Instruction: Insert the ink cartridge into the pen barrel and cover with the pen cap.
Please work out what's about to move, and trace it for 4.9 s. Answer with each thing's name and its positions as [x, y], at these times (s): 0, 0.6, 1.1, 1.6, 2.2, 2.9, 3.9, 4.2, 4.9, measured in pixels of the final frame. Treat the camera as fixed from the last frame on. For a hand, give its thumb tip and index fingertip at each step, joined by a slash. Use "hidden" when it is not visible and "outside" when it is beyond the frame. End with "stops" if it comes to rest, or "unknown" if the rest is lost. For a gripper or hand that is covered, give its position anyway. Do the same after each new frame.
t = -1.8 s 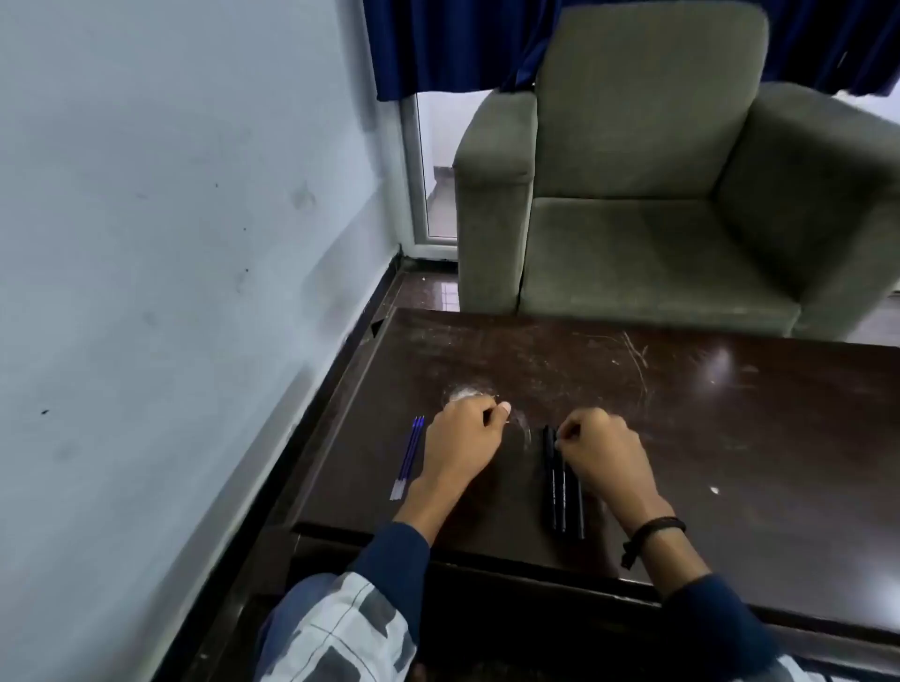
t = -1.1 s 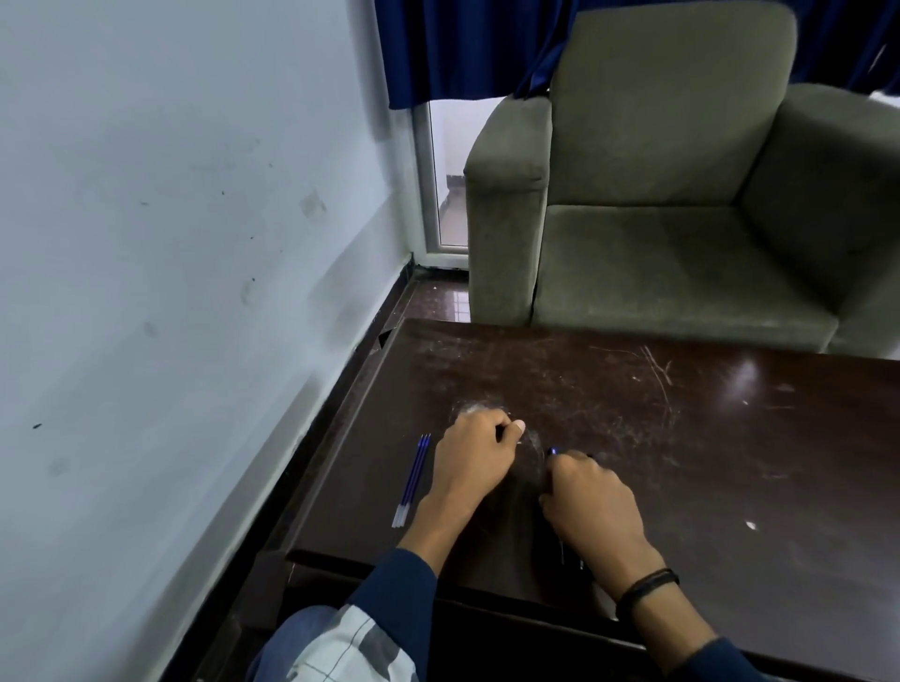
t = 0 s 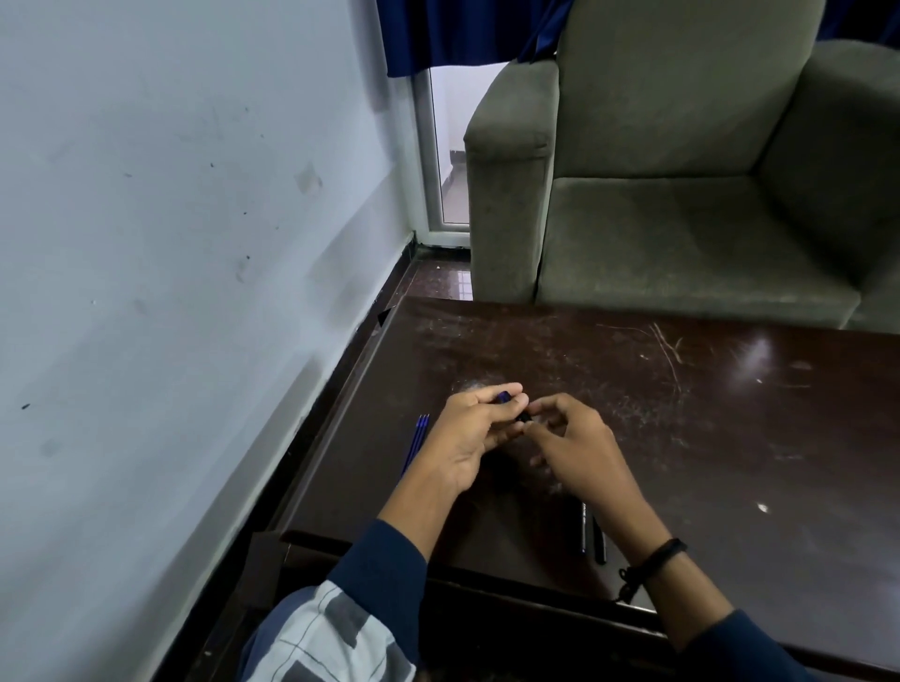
black pen barrel: [541, 439] [543, 419] [543, 423] [561, 469] [562, 475] [531, 396] [496, 386] stops
black pen cap with blue clip: [512, 405] [518, 395] [520, 398] [482, 395] [515, 442] [517, 456] stops
black and blue pen tip section: hidden hidden hidden [535, 423] [551, 412] [590, 396] [545, 414] stops
left hand: [527, 402]/[527, 390] [530, 391]/[535, 393] [530, 393]/[535, 397] [494, 379]/[493, 392] [538, 457]/[514, 440] [521, 398]/[522, 382] [517, 386]/[518, 385] stops
right hand: [530, 421]/[525, 410] [535, 407]/[518, 405] [534, 411]/[520, 419] [532, 432]/[526, 442] [540, 425]/[539, 433] [564, 394]/[563, 393] [547, 412]/[544, 413] [549, 410]/[545, 414] [548, 404]/[543, 408]

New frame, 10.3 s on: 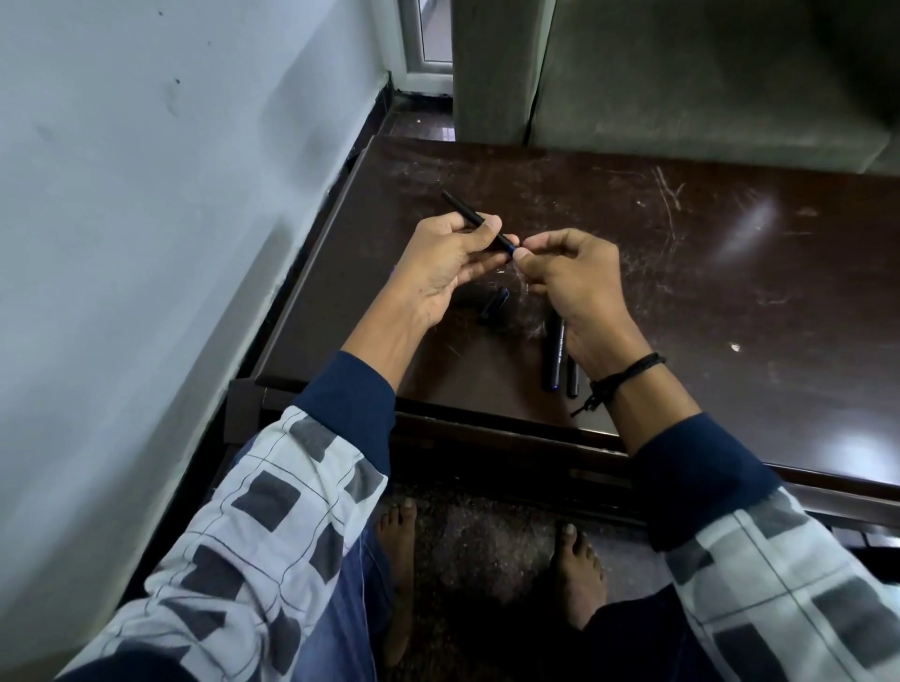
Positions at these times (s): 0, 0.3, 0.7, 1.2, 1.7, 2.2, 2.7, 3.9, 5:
black pen barrel: [477, 221] [473, 219] [463, 217] [405, 193] [413, 194] [440, 207] [432, 203] [435, 204] [364, 175]
black and blue pen tip section: [515, 253] [513, 252] [513, 259] [522, 296] [508, 322] stops
blue ink cartridge: hidden hidden [500, 248] [469, 221] [478, 223] [496, 232] [498, 224] [498, 222] [495, 276]
left hand: [496, 225]/[498, 226] [494, 225]/[496, 226] [487, 224]/[490, 220] [429, 193]/[430, 189] [438, 195]/[439, 191] [462, 206]/[464, 205] [455, 201]/[456, 203] [458, 204]/[459, 204] [390, 174]/[388, 175]
right hand: [517, 257]/[524, 250] [515, 260]/[521, 250] [517, 271]/[513, 263] [532, 301]/[519, 297] [525, 315]/[501, 315] [518, 247]/[517, 238] [527, 247]/[529, 238] [525, 238]/[532, 233] [506, 244]/[507, 249]

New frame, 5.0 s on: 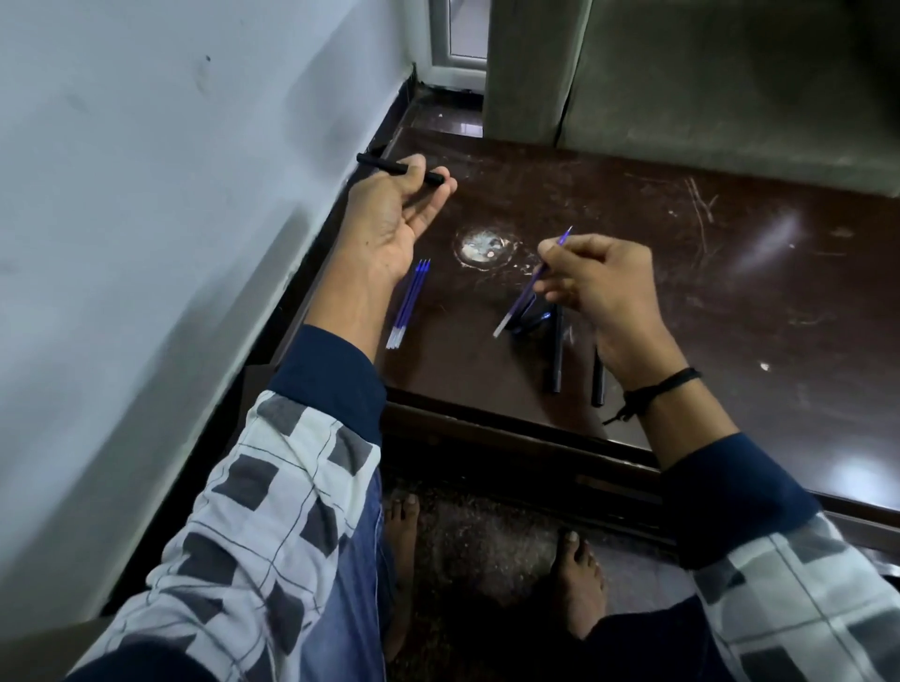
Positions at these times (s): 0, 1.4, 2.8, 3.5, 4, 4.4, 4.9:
black pen barrel: [401, 169] [409, 171] [386, 164] [390, 162] [401, 165] [468, 195] [482, 212]
blue ink cartridge: [533, 281] [563, 345] stops
blue ink cartridge: [413, 304] [413, 304] [413, 304] [448, 312] [483, 281] [515, 253] [512, 262]
left hand: [427, 169]/[425, 170] [440, 174]/[438, 172] [413, 164]/[413, 166] [417, 163]/[417, 164] [429, 166]/[427, 168] [491, 207]/[492, 206] [503, 228]/[502, 225]
right hand: [542, 249]/[543, 254] [586, 280]/[591, 282] [419, 387]/[401, 338] [442, 347]/[417, 330] [447, 299]/[426, 297] [511, 251]/[509, 245] [501, 253]/[517, 253]

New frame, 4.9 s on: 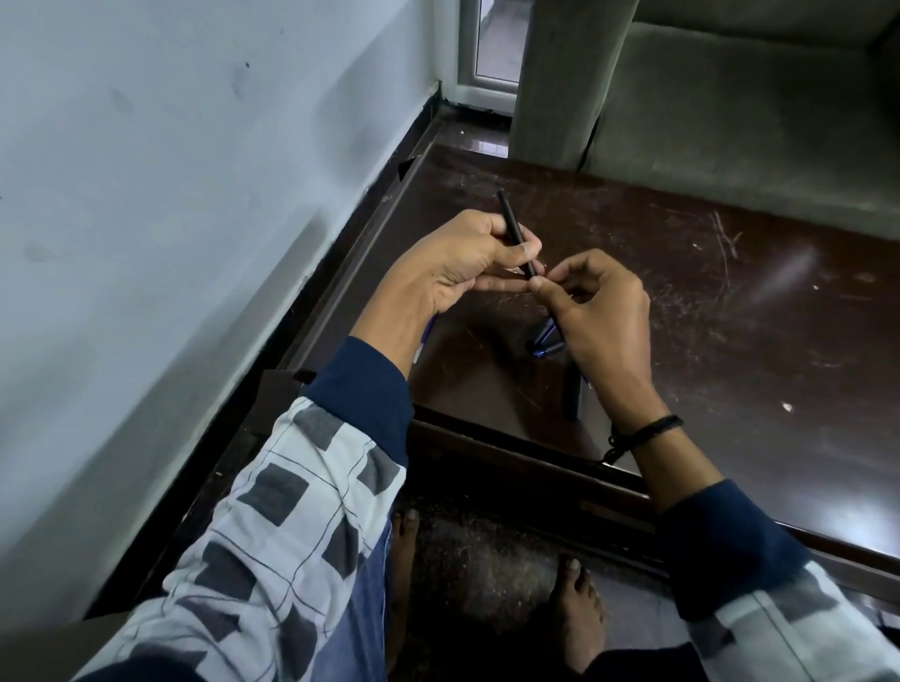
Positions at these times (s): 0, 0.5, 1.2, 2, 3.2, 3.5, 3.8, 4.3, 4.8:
black pen barrel: [516, 235] [473, 216] [493, 224] [487, 223] [492, 224] [497, 227] [501, 229] [503, 229] [519, 236]
black and blue pen tip section: [548, 349] [548, 349] [548, 349] [558, 346] [555, 302] [553, 301] [554, 299] [554, 296] [552, 287]
blue ink cartridge: [541, 285] [522, 274] [535, 276] [527, 273] [532, 277] [534, 279] [536, 279] [536, 277] hidden
left hand: [536, 252]/[535, 249] [497, 229]/[496, 225] [516, 241]/[515, 238] [509, 238]/[508, 232] [515, 240]/[513, 234] [520, 244]/[518, 237] [524, 245]/[522, 239] [526, 244]/[524, 238] [541, 259]/[541, 250]
right hand: [533, 277]/[550, 278] [524, 301]/[531, 286] [548, 297]/[554, 289] [575, 338]/[561, 333] [555, 309]/[560, 304] [550, 306]/[555, 301] [553, 306]/[556, 301] [553, 304]/[558, 296] [554, 294]/[556, 287]

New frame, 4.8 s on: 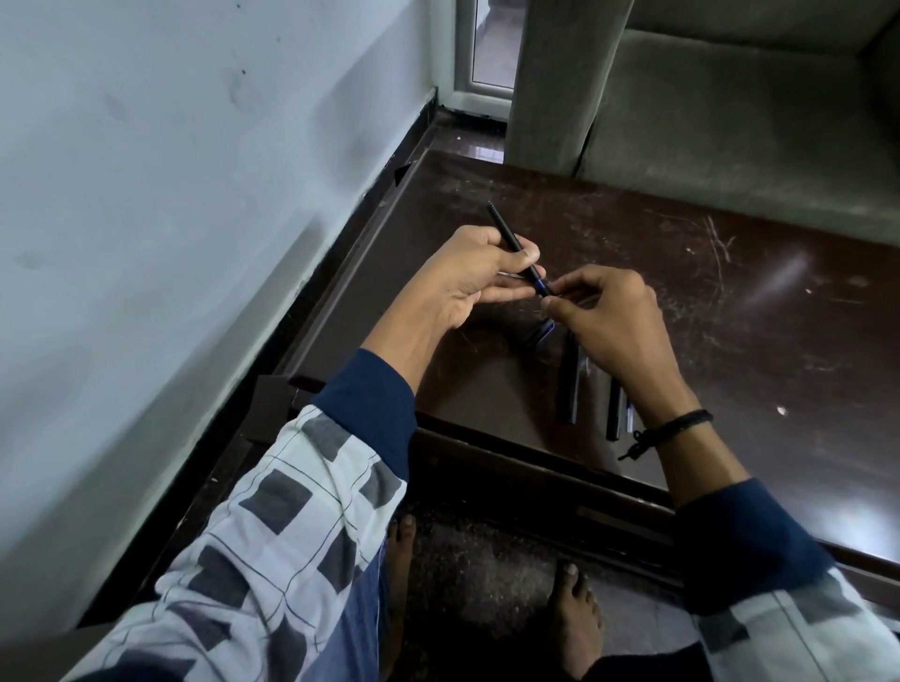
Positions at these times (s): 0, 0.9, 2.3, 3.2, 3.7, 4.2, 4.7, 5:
black and blue pen tip section: [544, 291] [542, 284] [547, 273] [549, 278] stops
right hand: [547, 298]/[549, 291] [545, 292]/[542, 284] [548, 270]/[551, 281] [552, 280]/[554, 290] [545, 284]/[559, 279] [548, 277]/[553, 283] [552, 287]/[561, 283] [541, 288]/[554, 280]

